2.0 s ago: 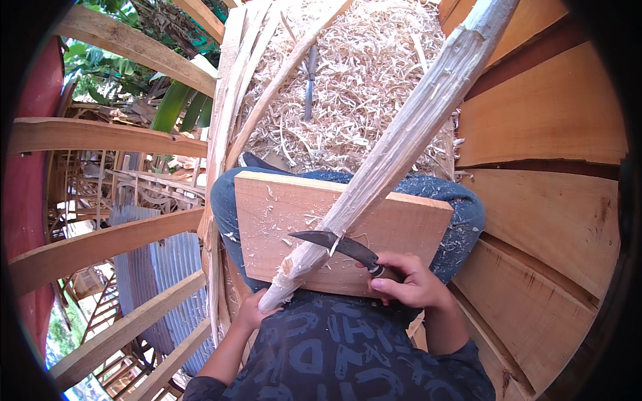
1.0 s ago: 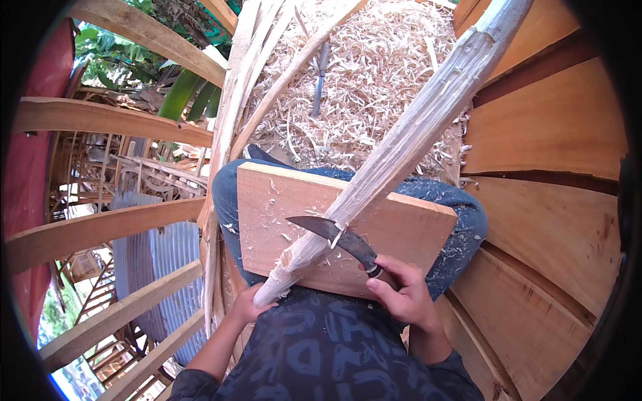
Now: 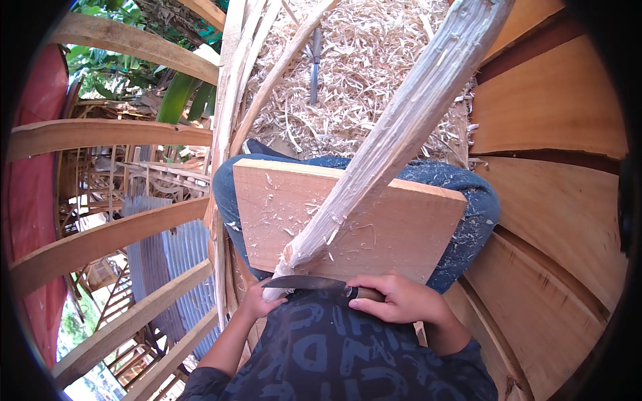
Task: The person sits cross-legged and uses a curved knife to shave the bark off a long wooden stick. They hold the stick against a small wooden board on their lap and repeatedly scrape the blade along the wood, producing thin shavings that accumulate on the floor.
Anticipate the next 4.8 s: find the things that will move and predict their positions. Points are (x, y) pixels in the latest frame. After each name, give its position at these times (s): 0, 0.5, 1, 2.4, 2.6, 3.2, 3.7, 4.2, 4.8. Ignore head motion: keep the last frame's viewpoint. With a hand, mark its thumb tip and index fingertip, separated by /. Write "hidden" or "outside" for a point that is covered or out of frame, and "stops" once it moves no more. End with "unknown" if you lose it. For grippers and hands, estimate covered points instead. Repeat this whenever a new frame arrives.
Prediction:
long wooden stick: (396, 137) (394, 141) (392, 144) (389, 146) (376, 147) (398, 131) (414, 123) (422, 127) (413, 127)
curved knife: (323, 284) (357, 230) (356, 234) (357, 232) (361, 229) (360, 227) (367, 222) (361, 227) (367, 221)
right hand: (357, 300)/(350, 282) (376, 274)/(376, 253) (375, 277)/(377, 255) (364, 283)/(364, 263) (373, 271)/(375, 252) (369, 269)/(375, 247) (368, 276)/(368, 267) (365, 262)/(374, 249) (368, 266)/(374, 254)

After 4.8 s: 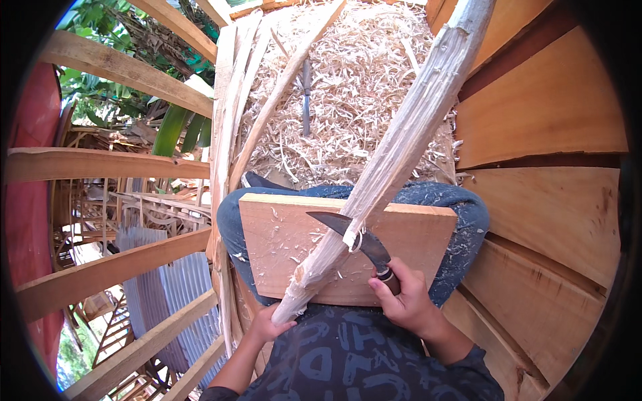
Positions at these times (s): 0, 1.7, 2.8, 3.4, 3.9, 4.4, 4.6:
long wooden stick: (401, 150) (369, 149) (374, 149) (367, 146) (368, 145) (373, 147) (375, 147)
curved knife: (367, 244) (366, 238) (368, 232) (371, 230) (340, 260) (373, 228) (372, 228)
right hand: (372, 284)/(376, 273) (384, 282)/(383, 264) (374, 273)/(383, 249) (385, 275)/(375, 268) (375, 287)/(370, 274) (386, 277)/(379, 273) (374, 275)/(376, 267)

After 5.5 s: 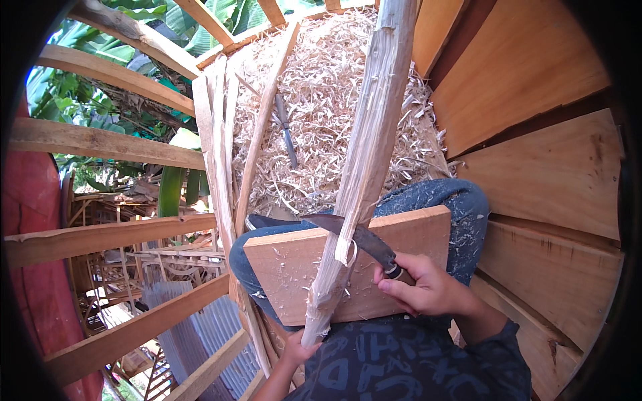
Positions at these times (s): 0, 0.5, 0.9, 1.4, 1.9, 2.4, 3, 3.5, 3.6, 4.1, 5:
long wooden stick: (366, 159) (368, 158) (383, 137) (403, 126) (400, 123) (403, 126) (413, 122) stops
curved knife: (367, 242) (344, 276) (377, 230) (384, 230) (355, 262) (389, 223) (394, 214) (394, 216) (387, 223) (433, 215) (398, 213)
right hand: (379, 292)/(375, 284) (380, 290)/(374, 282) (390, 283)/(383, 278) (390, 268)/(392, 259) (391, 281)/(385, 276) (400, 266)/(394, 263) (408, 260)/(401, 257) (399, 260)/(401, 251) (392, 273)/(392, 264) (431, 275)/(424, 267) (404, 263)/(401, 258)

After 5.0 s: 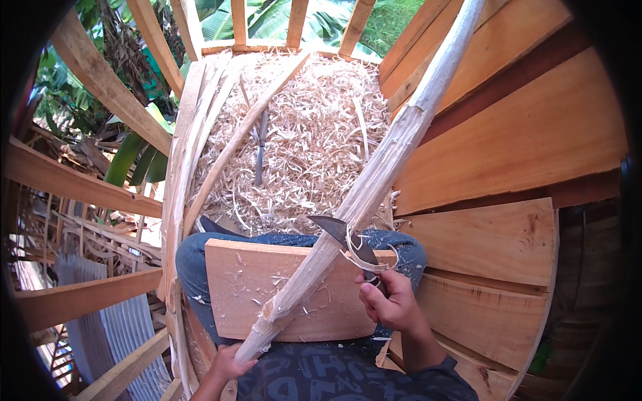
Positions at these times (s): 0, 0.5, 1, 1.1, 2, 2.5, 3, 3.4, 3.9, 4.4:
long wooden stick: (377, 178) (369, 182) (369, 180) (367, 181) (374, 184) (373, 187) (368, 187) (366, 189) (362, 189) (356, 187)
curved knife: (359, 248) (369, 237) (373, 221) (345, 250) (376, 210) (375, 218) (375, 211) (385, 204) (374, 209) (347, 229)
right hand: (357, 290)/(354, 286) (368, 271)/(369, 264) (371, 273)/(364, 268) (359, 288)/(352, 286) (379, 254)/(372, 254) (377, 261)/(372, 259) (380, 252)/(377, 249) (385, 250)/(378, 252) (376, 256)/(373, 254) (381, 249)/(372, 253)

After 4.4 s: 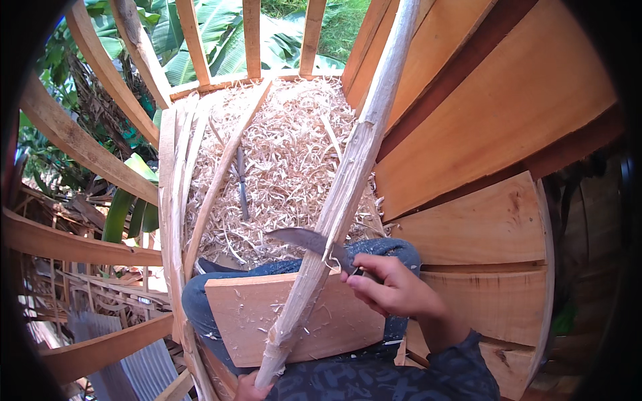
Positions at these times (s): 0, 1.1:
right hand: (366, 262)/(360, 267) (379, 229)/(374, 241)

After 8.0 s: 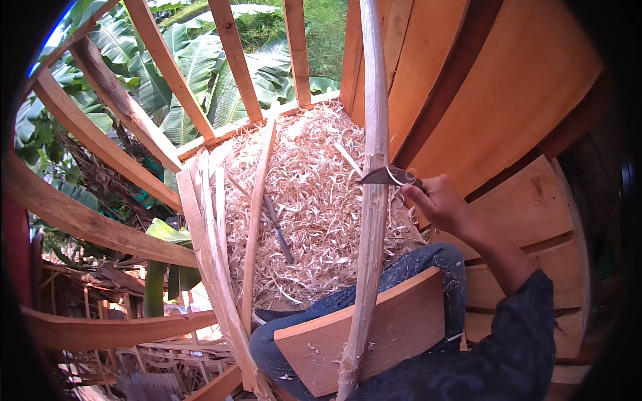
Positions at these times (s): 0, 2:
curved knife: (397, 177) (419, 254)
right hand: (400, 202)/(415, 215) (421, 283)/(421, 272)

